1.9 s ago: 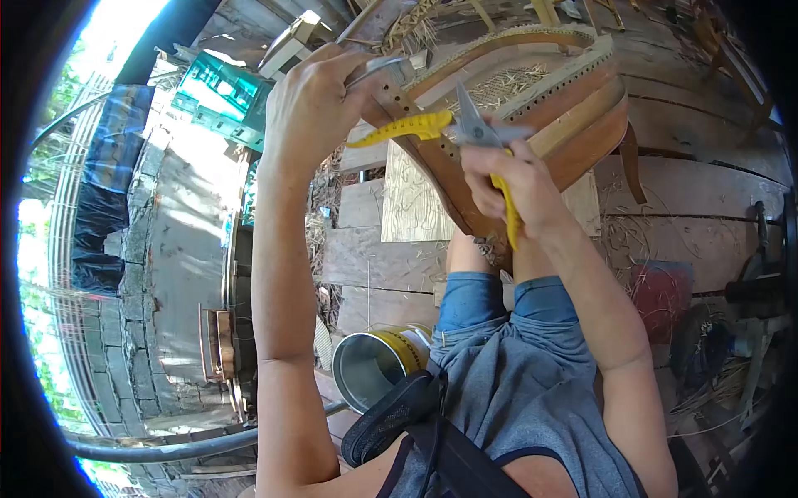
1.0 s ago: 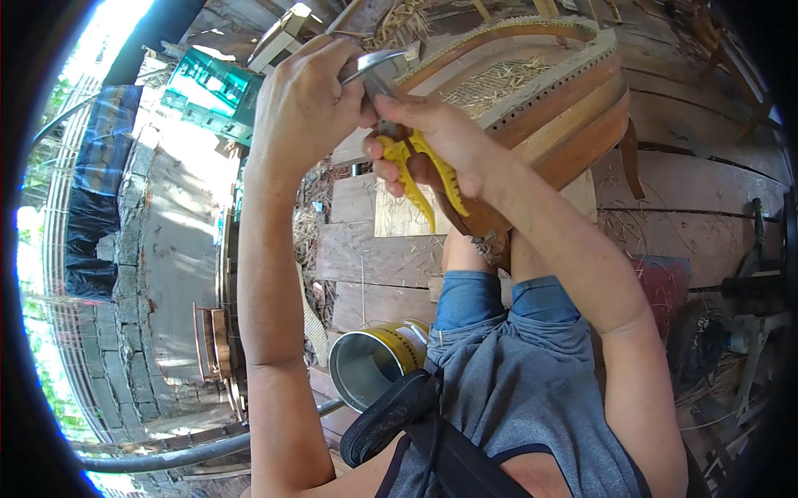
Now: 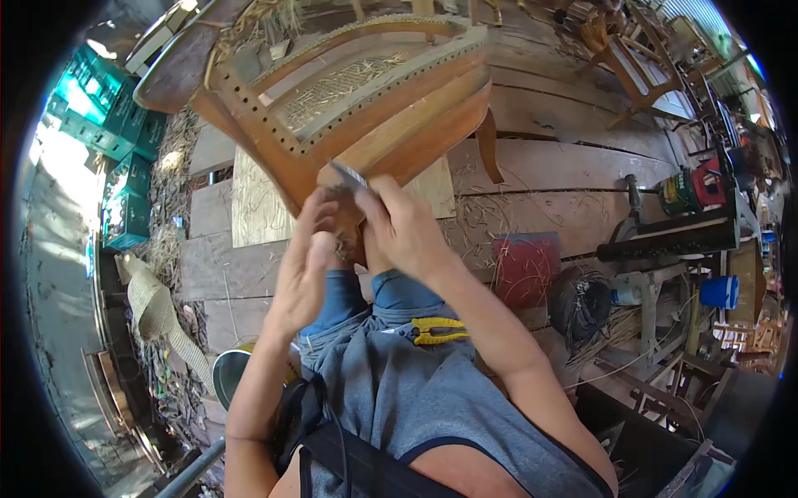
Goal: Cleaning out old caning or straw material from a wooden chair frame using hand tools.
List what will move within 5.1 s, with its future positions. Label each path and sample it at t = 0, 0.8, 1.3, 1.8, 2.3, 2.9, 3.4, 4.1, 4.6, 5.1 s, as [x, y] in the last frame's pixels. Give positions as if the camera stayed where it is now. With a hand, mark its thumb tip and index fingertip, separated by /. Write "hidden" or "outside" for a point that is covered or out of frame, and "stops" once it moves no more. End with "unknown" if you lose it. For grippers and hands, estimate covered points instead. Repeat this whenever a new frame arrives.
small pointed metal knife: [352, 178] [379, 148] [388, 180] [265, 46] [220, 74] [274, 34] [300, 34] [341, 36] [309, 85] [338, 90]
wooden armchair frame with old caning: [359, 106] [357, 105] [341, 101] [357, 101] [359, 106] [367, 90] [376, 93] [337, 113] [332, 111] [339, 117]
left hand: [322, 228]/[333, 198] [199, 96]/[238, 68] [208, 75]/[234, 58] [199, 92]/[228, 69] [191, 82]/[222, 64] [213, 78]/[223, 57] [230, 79]/[228, 64] [192, 80]/[199, 68] [197, 61]/[219, 44] [222, 70]/[237, 47]
right hand: [361, 204]/[371, 189] [385, 172]/[387, 173] [392, 191]/[394, 204] [246, 73]/[260, 81] [218, 83]/[236, 75] [238, 60]/[259, 60] [232, 79]/[242, 72] [293, 60]/[303, 61] [310, 96]/[324, 102] [334, 105]/[331, 107]

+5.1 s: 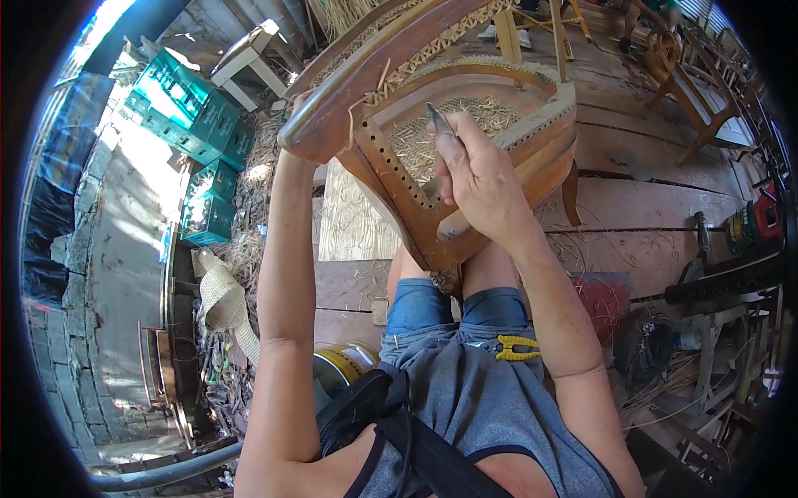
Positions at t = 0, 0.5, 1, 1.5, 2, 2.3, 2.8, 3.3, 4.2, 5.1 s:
small pointed metal knife: [443, 127] [453, 148] [394, 123] [477, 98] [481, 133] [463, 147] [460, 145] [503, 121] [457, 151] [428, 143]
wooden armchair frame with old caning: [436, 149] [446, 156] [470, 151] [449, 162] [449, 166] [445, 169] [442, 167] [452, 165] [456, 160] [456, 157]
left hand: [334, 98]/[346, 78] [360, 117]/[368, 99] [375, 140]/[379, 93] [361, 121]/[378, 102] [344, 114]/[373, 109] [359, 116]/[365, 110] [361, 113]/[381, 103] [373, 104]/[388, 98] [366, 92]/[364, 77] [339, 107]/[346, 105]
right hand: [441, 140]/[436, 141] [453, 158]/[445, 163] [382, 127]/[393, 110] [417, 108]/[432, 105] [426, 128]/[441, 131] [412, 131]/[415, 116] [430, 135]/[429, 116] [446, 119]/[453, 108] [421, 148]/[428, 139] [436, 157]/[443, 158]

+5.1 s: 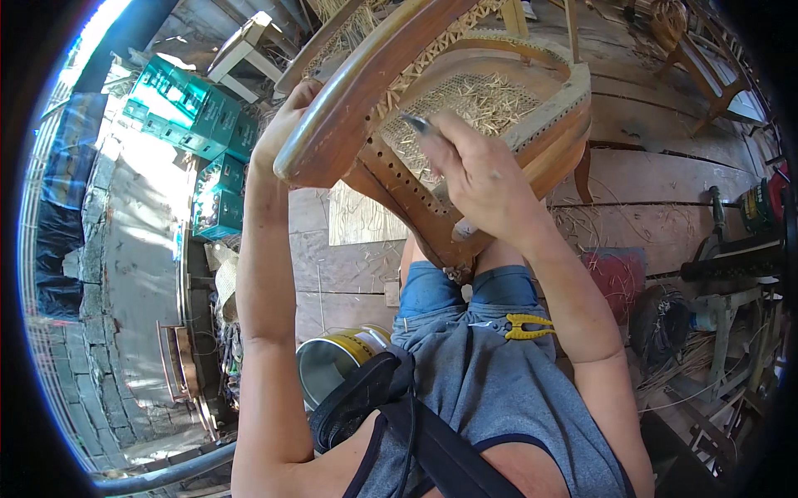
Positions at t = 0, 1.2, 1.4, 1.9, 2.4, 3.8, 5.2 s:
small pointed metal knife: [419, 126] [414, 89] [442, 91] [422, 122] [406, 117] [436, 110] [425, 83]
left hand: [326, 95]/[335, 92] [349, 99]/[352, 77] [341, 99]/[346, 82] [330, 87]/[338, 80] [325, 102]/[339, 83] [368, 20]/[373, 59] outside/[395, 10]
right hand: [428, 141]/[437, 140] [379, 104]/[398, 93] [408, 100]/[416, 96] [403, 135]/[410, 111] [386, 118]/[388, 98] [408, 97]/[412, 117] [435, 98]/[435, 121]

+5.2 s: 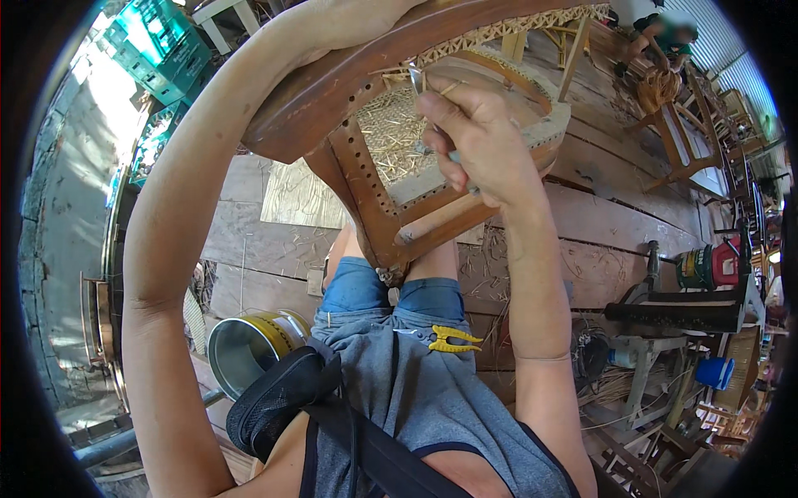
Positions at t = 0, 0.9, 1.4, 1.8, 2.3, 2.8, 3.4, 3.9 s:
small pointed metal knife: [418, 82] [513, 95] [442, 82] [444, 89] [493, 107] [533, 125] [497, 289] [489, 291]
wooden armchair frame with old caning: [418, 143] [422, 134] [432, 142] [421, 141] [462, 120] [477, 112] [423, 123] [421, 130]
left hand: outside/[416, 0] [468, 1]/[412, 29] outside/[428, 28] outside/[405, 31] [430, 10]/[410, 14] [423, 56]/[400, 16] [260, 160]/[260, 154] [236, 172]/[242, 159]
right hand: [423, 99]/[413, 123] [523, 95]/[500, 103] [441, 99]/[440, 64] [440, 108]/[438, 77] [399, 76]/[394, 100] [532, 123]/[510, 125] [492, 289]/[494, 303] [484, 298]/[488, 296]

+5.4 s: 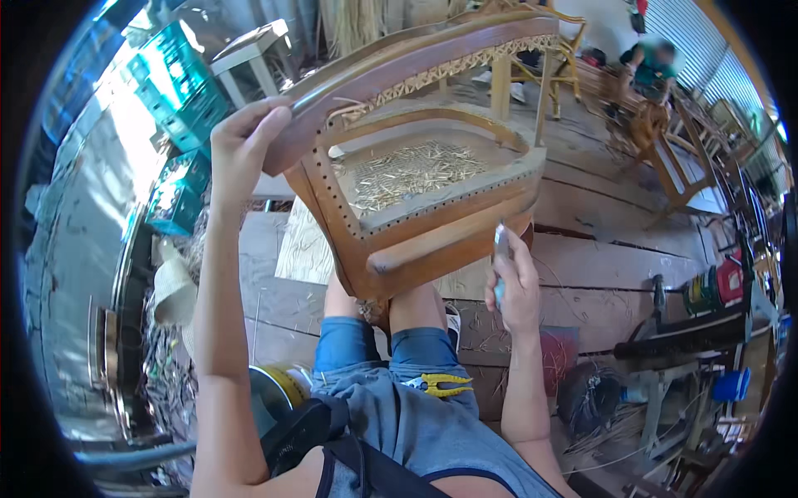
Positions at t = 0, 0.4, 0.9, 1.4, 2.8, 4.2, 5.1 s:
small pointed metal knife: [503, 253] [397, 119] [403, 121] [392, 126] hidden hidden [427, 131]
wooden armchair frame with old caning: [418, 181] [398, 186] [398, 183] [392, 178] [400, 182] [395, 175] [402, 176]
left hand: [279, 117]/[282, 106] [380, 42]/[356, 65] [392, 36]/[376, 65] [392, 55]/[398, 47] [436, 70]/[402, 59] [445, 74]/[408, 75] [473, 51]/[447, 65]
right hand: [501, 259]/[499, 230] [401, 137]/[395, 103] [408, 136]/[403, 104] [382, 134]/[388, 142] [503, 120]/[494, 140] [415, 140]/[414, 180] [423, 146]/[419, 126]

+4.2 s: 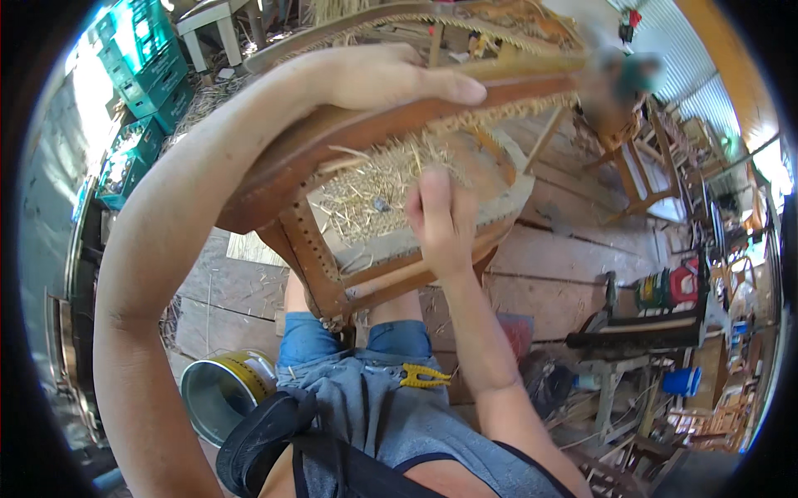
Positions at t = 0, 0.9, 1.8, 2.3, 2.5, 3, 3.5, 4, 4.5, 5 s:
small pointed metal knife: hidden [436, 154] [433, 135] [436, 106] [436, 113] [437, 129] [437, 145] [443, 134] [447, 124] [452, 109]
left hand: [481, 102]/[414, 74] [517, 79]/[462, 71] [513, 77]/[466, 65] [509, 82]/[466, 67] [511, 90]/[469, 72] [506, 76]/[465, 72] [513, 71]/[472, 58] [514, 78]/[460, 66] [517, 95]/[467, 66] [521, 95]/[472, 77]
right hand: [430, 173]/[417, 211] [433, 174]/[424, 143] [417, 141]/[418, 151] [428, 130]/[419, 170] [427, 148]/[427, 176] [405, 253]/[409, 241] [443, 163]/[433, 129] [436, 141]/[434, 142] [435, 126]/[427, 133] [469, 108]/[435, 160]

